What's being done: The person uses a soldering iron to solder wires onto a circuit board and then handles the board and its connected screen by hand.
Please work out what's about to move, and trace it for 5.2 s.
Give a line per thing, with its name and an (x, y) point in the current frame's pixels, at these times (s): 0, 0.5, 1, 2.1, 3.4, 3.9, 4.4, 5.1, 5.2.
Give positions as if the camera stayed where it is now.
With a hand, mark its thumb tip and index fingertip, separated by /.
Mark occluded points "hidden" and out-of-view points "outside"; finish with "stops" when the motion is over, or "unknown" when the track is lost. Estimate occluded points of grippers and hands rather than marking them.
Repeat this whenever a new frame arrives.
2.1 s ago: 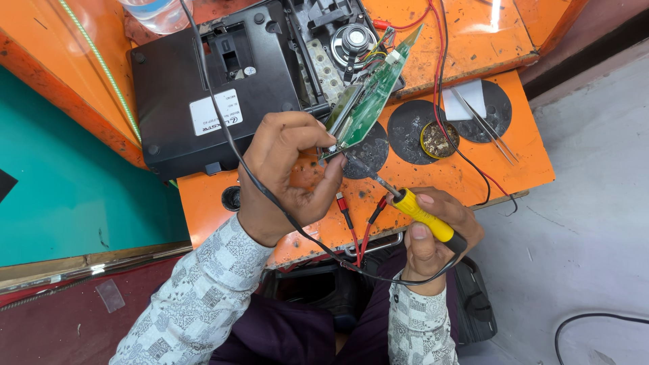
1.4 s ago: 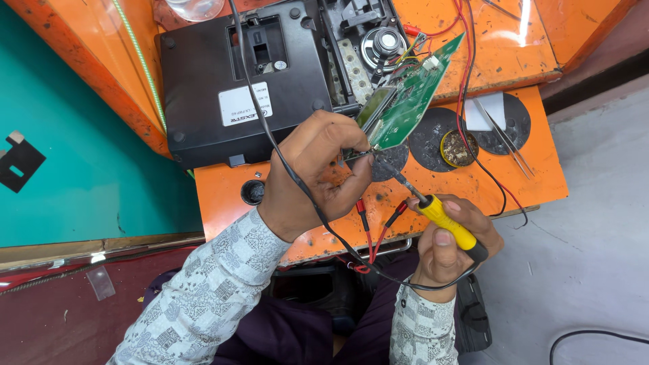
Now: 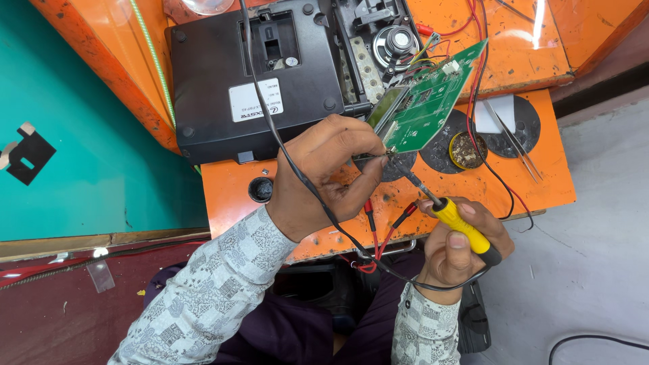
left hand: (382, 162)/(378, 147) (383, 160)/(377, 147) (381, 159)/(377, 148) (384, 155)/(370, 134) (384, 156)/(367, 134) (384, 156)/(367, 134) (382, 157)/(362, 134) stops

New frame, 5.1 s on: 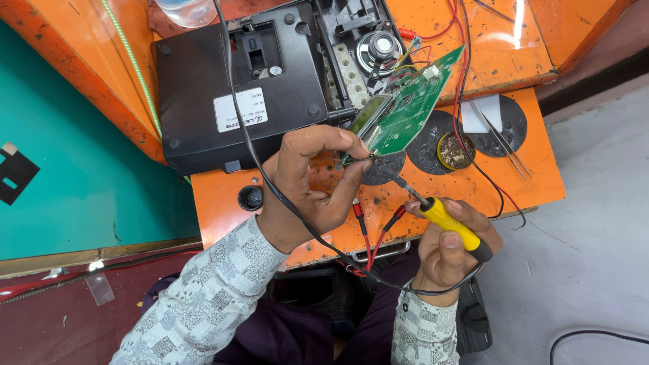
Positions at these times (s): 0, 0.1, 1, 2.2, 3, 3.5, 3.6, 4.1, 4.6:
yellow-handled soldering iron: (434, 210) (434, 210) (464, 207) (500, 237) (434, 250) (434, 251) (432, 250) (429, 250) (445, 273)
green circuit board with LCD screen: (409, 105) (409, 105) (376, 94) (396, 115) stops
left hand: (366, 162)/(341, 137) (366, 162)/(340, 135) (353, 155)/(345, 130) (366, 163)/(366, 146) (374, 169)/(377, 147) stops
right hand: (451, 235)/(456, 205) (451, 234)/(456, 205) (485, 235)/(481, 205) (521, 272)/(514, 238) (447, 281)/(465, 262) (445, 279)/(463, 263) (445, 277)/(461, 262) (439, 275)/(456, 264) (458, 307)/(473, 281)

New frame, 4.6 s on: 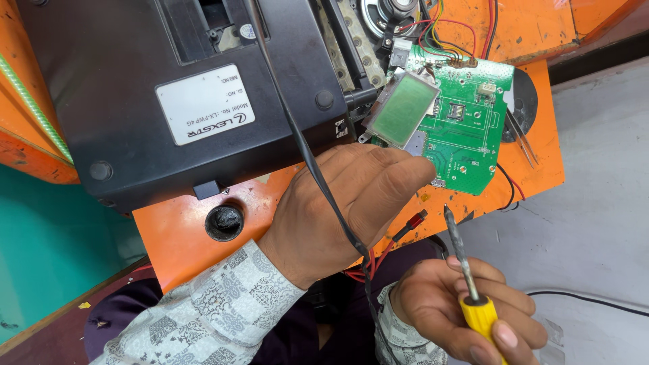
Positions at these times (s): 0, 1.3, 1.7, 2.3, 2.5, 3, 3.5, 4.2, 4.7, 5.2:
yellow-handled soldering iron: (477, 302) (508, 203) (508, 199) (509, 205) (498, 225) (471, 225) (467, 224) stops
green circuit board with LCD screen: (456, 123) (493, 111) (488, 107) (489, 103) (490, 97) (485, 95) (485, 95) (485, 94) (490, 95) (493, 95)
left hand: (407, 190)/(427, 166) (418, 184)/(434, 177) (420, 181)/(429, 175) (418, 176)/(425, 173) (420, 172)/(426, 169) (418, 170)/(423, 168) (416, 169)/(423, 168) (418, 175)/(422, 173) stops
right hand: (501, 350)/(508, 311) (509, 204)/(517, 194) (511, 198)/(518, 190) (511, 208)/(520, 196) (509, 242)/(515, 218) (487, 249)/(491, 219) (484, 248)/(487, 216) (481, 243)/(485, 212) (485, 244)/(485, 213) (488, 245)/(485, 213)

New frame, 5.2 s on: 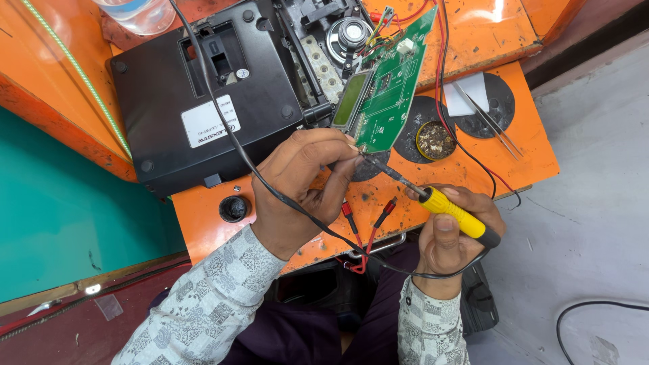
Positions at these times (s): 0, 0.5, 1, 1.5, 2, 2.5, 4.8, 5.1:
yellow-handled soldering iron: (433, 200) (434, 200) (436, 199) (438, 200) (471, 197) (497, 190) hidden hidden
green circuit board with LCD screen: (388, 89) (390, 90) (392, 91) (391, 93) (397, 96) (396, 115) (381, 102) (412, 139)
left hand: (358, 156)/(348, 152) (359, 156)/(349, 153) (358, 157)/(349, 152) (356, 158)/(350, 154) (363, 160)/(348, 141) (368, 172)/(363, 155) (342, 153)/(360, 127) (350, 170)/(369, 154)
right hand: (447, 218)/(451, 194) (448, 220)/(455, 193) (449, 218)/(455, 193) (453, 217)/(457, 193) (490, 218)/(487, 195) (516, 221)/(503, 195) (455, 40)/(476, 11) (395, 225)/(416, 217)

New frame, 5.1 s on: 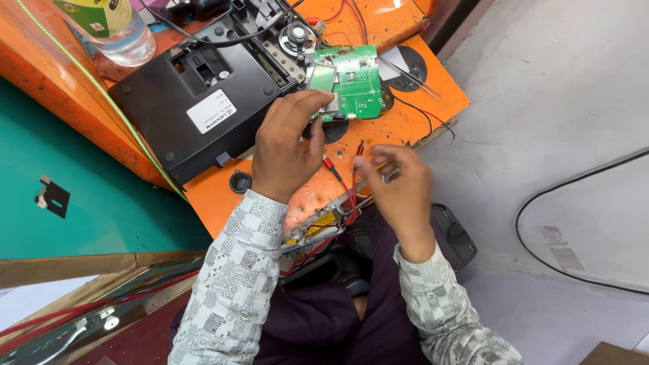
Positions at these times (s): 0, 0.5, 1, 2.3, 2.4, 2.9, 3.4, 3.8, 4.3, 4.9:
red multi-plug charging cable: (356, 165) (348, 144) (346, 142) (344, 136) (344, 138) (345, 144) (347, 141) (349, 140) (350, 144) (342, 146)
left hand: (317, 120)/(327, 99) (335, 122)/(339, 105) (336, 124)/(340, 110) (330, 124)/(335, 108) (330, 124)/(335, 107) (326, 125)/(333, 89) (287, 128)/(274, 99) (287, 126)/(275, 99) (299, 136)/(294, 109) (237, 126)/(252, 116)
right hand: (361, 162)/(374, 153) (347, 145)/(338, 145) (346, 143)/(337, 144) (344, 134)/(336, 141) (343, 133)/(336, 140) (366, 121)/(339, 138) (376, 117)/(343, 136) (376, 118)/(343, 136) (377, 120)/(343, 137) (360, 133)/(335, 134)

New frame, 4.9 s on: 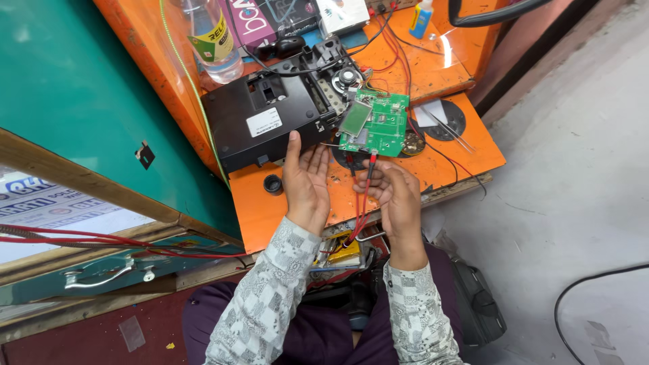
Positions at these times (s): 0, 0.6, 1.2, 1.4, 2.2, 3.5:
green circuit board with LCD screen: (377, 123) (383, 123) (387, 128) (386, 129) (387, 126) (396, 145)
red multi-plug charging cable: (370, 172) (375, 172) (381, 178) (382, 179) (382, 177) (391, 199)
black desk phone housing: (279, 107) (285, 104) (288, 111) (286, 111) (288, 110) (293, 126)
left hand: (292, 138)/(305, 135) (293, 117)/(296, 121) (295, 131)/(296, 128) (295, 133)/(293, 132) (357, 155)/(361, 157) (303, 145)/(305, 140)
right hand: (387, 165)/(368, 163) (380, 167)/(369, 162) (382, 168)/(379, 157) (383, 169)/(381, 157) (382, 170)/(379, 159) (399, 170)/(390, 168)

